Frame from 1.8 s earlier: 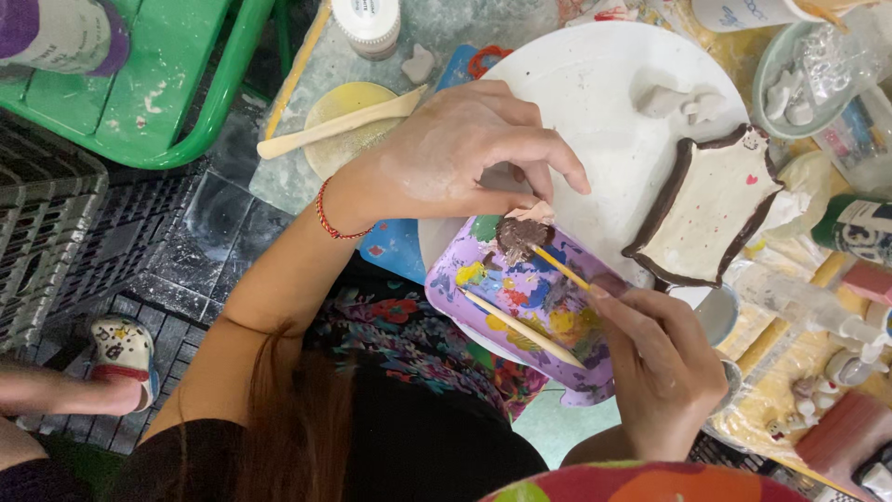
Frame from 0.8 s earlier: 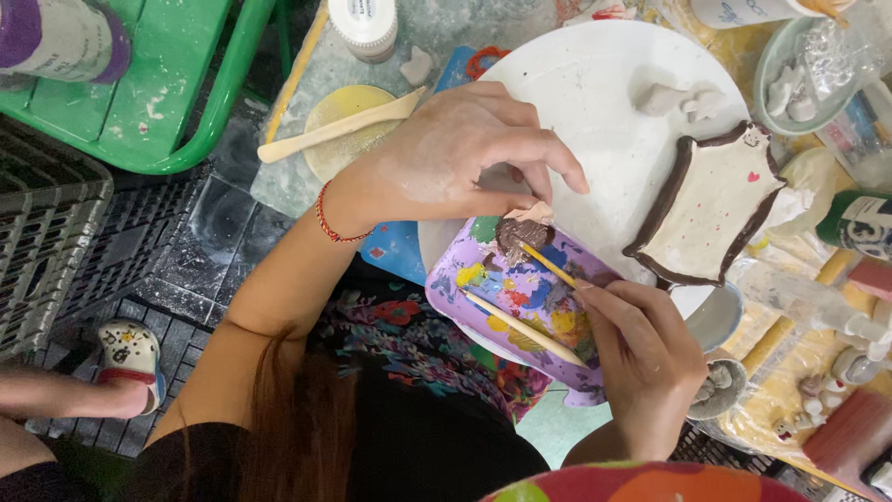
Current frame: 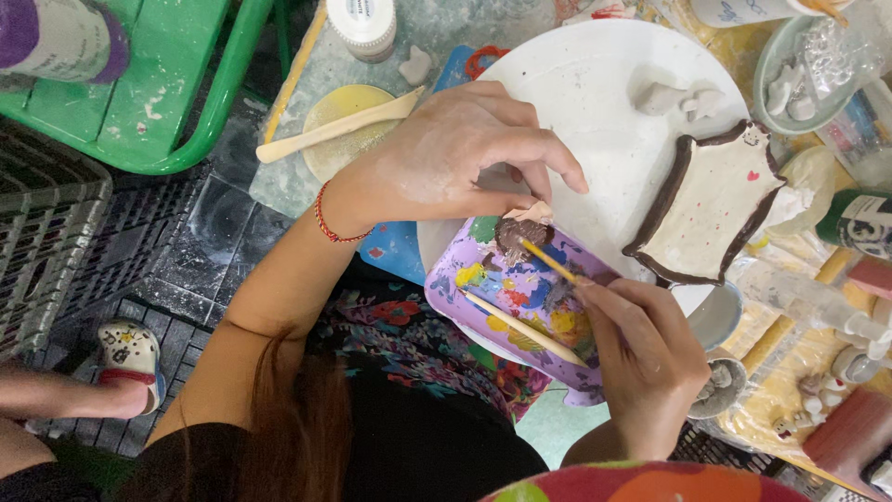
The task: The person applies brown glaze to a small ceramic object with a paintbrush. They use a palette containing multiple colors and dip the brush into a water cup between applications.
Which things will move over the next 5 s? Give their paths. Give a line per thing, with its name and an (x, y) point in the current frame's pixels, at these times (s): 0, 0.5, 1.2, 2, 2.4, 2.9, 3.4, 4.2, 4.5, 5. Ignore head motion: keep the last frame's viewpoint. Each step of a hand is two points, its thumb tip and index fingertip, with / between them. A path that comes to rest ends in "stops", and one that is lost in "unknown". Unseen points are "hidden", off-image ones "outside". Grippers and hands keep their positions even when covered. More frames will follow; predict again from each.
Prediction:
right hand: (589, 296)/(595, 282) (595, 294)/(609, 284) (600, 301)/(613, 290) (598, 304)/(607, 292) (595, 299)/(608, 288) (593, 296)/(601, 285) (590, 301)/(597, 287) (583, 295)/(592, 283) (588, 298)/(597, 285) (590, 299)/(602, 288)

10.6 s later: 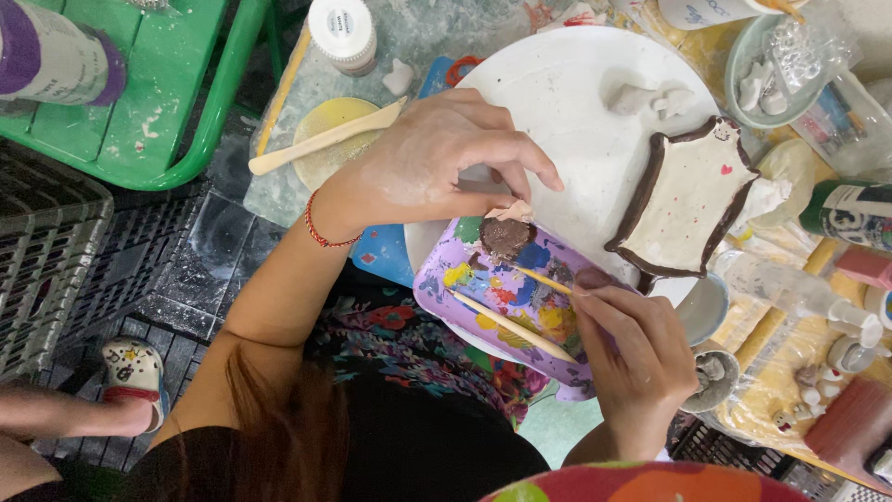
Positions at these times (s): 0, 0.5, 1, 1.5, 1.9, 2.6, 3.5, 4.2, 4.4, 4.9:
yellow paintbrush: (545, 280) (548, 271) (542, 290) (553, 272) (538, 273) (549, 263) (534, 262) (537, 260) (534, 253) (532, 264)
right hand: (577, 300)/(589, 295) (583, 297)/(595, 289) (581, 318)/(587, 304) (587, 296)/(599, 286) (574, 301)/(584, 287) (583, 295)/(592, 286) (570, 297)/(576, 286) (570, 296)/(578, 280) (568, 294)/(574, 278) (569, 299)/(570, 281)

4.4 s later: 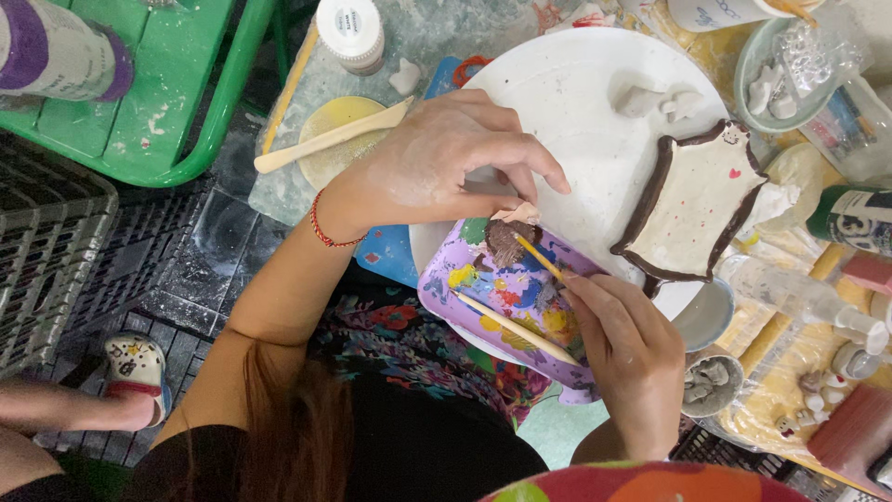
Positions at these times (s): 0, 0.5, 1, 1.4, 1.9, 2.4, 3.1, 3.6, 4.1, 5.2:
yellow paintbrush: (539, 257) (537, 267) (552, 261) (539, 267) (534, 266) (532, 263) (576, 281) (695, 402) (671, 408) (518, 291)
left hand: (526, 216)/(554, 184) (524, 214)/(552, 185) (523, 215)/(551, 183) (526, 212)/(554, 182) (527, 214)/(551, 183) (525, 211)/(554, 182) (536, 204)/(556, 168) (703, 473)/(721, 408) (682, 465)/(682, 434) (487, 331)/(503, 306)
right hand: (573, 298)/(579, 282) (574, 303)/(576, 285) (584, 298)/(590, 285) (573, 301)/(579, 287) (569, 299)/(578, 287) (571, 296)/(575, 284) (607, 313)/(618, 305) (645, 399)/(654, 391) (627, 438)/(649, 428) (791, 302)/(735, 302)

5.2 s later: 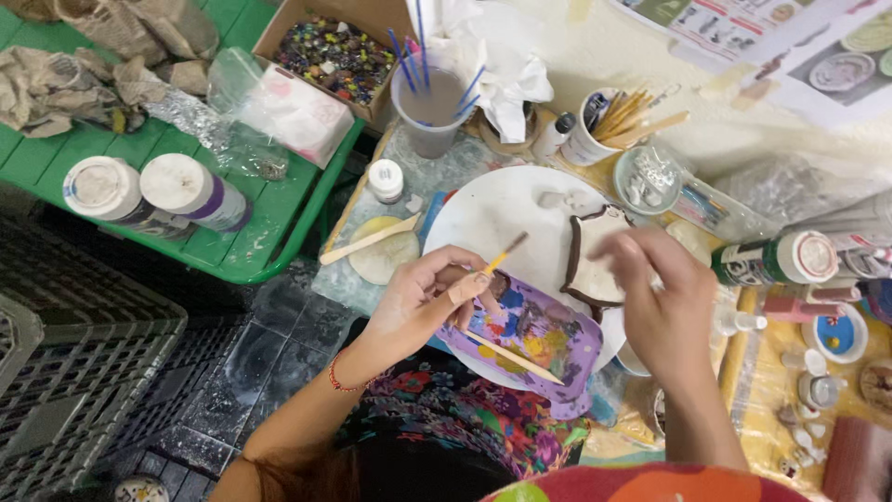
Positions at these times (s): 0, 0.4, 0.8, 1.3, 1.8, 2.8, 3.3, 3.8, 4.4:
yellow paintbrush: (495, 262) (439, 239) (421, 236) (417, 236) (419, 238) (390, 162) (394, 177) stops
long blue paintbrush: (422, 49) (422, 49) (422, 49) (499, 17) (478, 48) (488, 33) (478, 45) (425, 96) (434, 102)
left hand: (481, 283)/(489, 278) (430, 261)/(436, 254) (415, 258)/(423, 251) (411, 255)/(418, 248) (411, 260)/(419, 254) (393, 172)/(388, 163) (397, 191)/(393, 184) stops
right hand: (622, 241)/(605, 254) (470, 99)/(500, 73) (426, 48)/(441, 31) outside (488, 35)/(494, 29) outside outside/(533, 5) (418, 84)/(425, 82) (424, 72)/(435, 78)

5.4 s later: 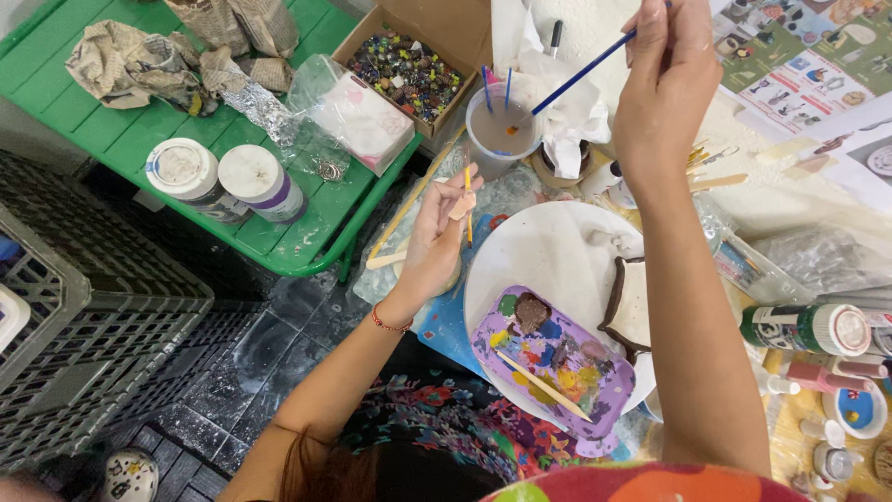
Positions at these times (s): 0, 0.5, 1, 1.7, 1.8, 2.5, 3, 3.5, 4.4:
yellow paintbrush: (468, 195) (468, 196) (471, 187) (475, 195) (473, 193) (468, 200) (484, 221) (545, 251) (570, 268)
long blue paintbrush: (578, 75) (506, 110) (506, 107) (502, 109) (505, 106) (599, 87) (814, 236) (764, 350) (789, 333)
left hand: (468, 204)/(469, 198) (470, 205)/(471, 199) (470, 202)/(470, 196) (478, 203)/(474, 202) (475, 203)/(472, 202) (469, 209)/(468, 205) (485, 226)/(484, 224) (546, 261)/(545, 256) (573, 280)/(563, 273)
right hand: (658, 6)/(640, 30) (505, 92)/(509, 93) (507, 99)/(512, 97) (497, 94)/(500, 101) (502, 86)/(507, 90) (656, 61)/(646, 70) outside (793, 360)/(790, 362) (829, 340)/(824, 344)

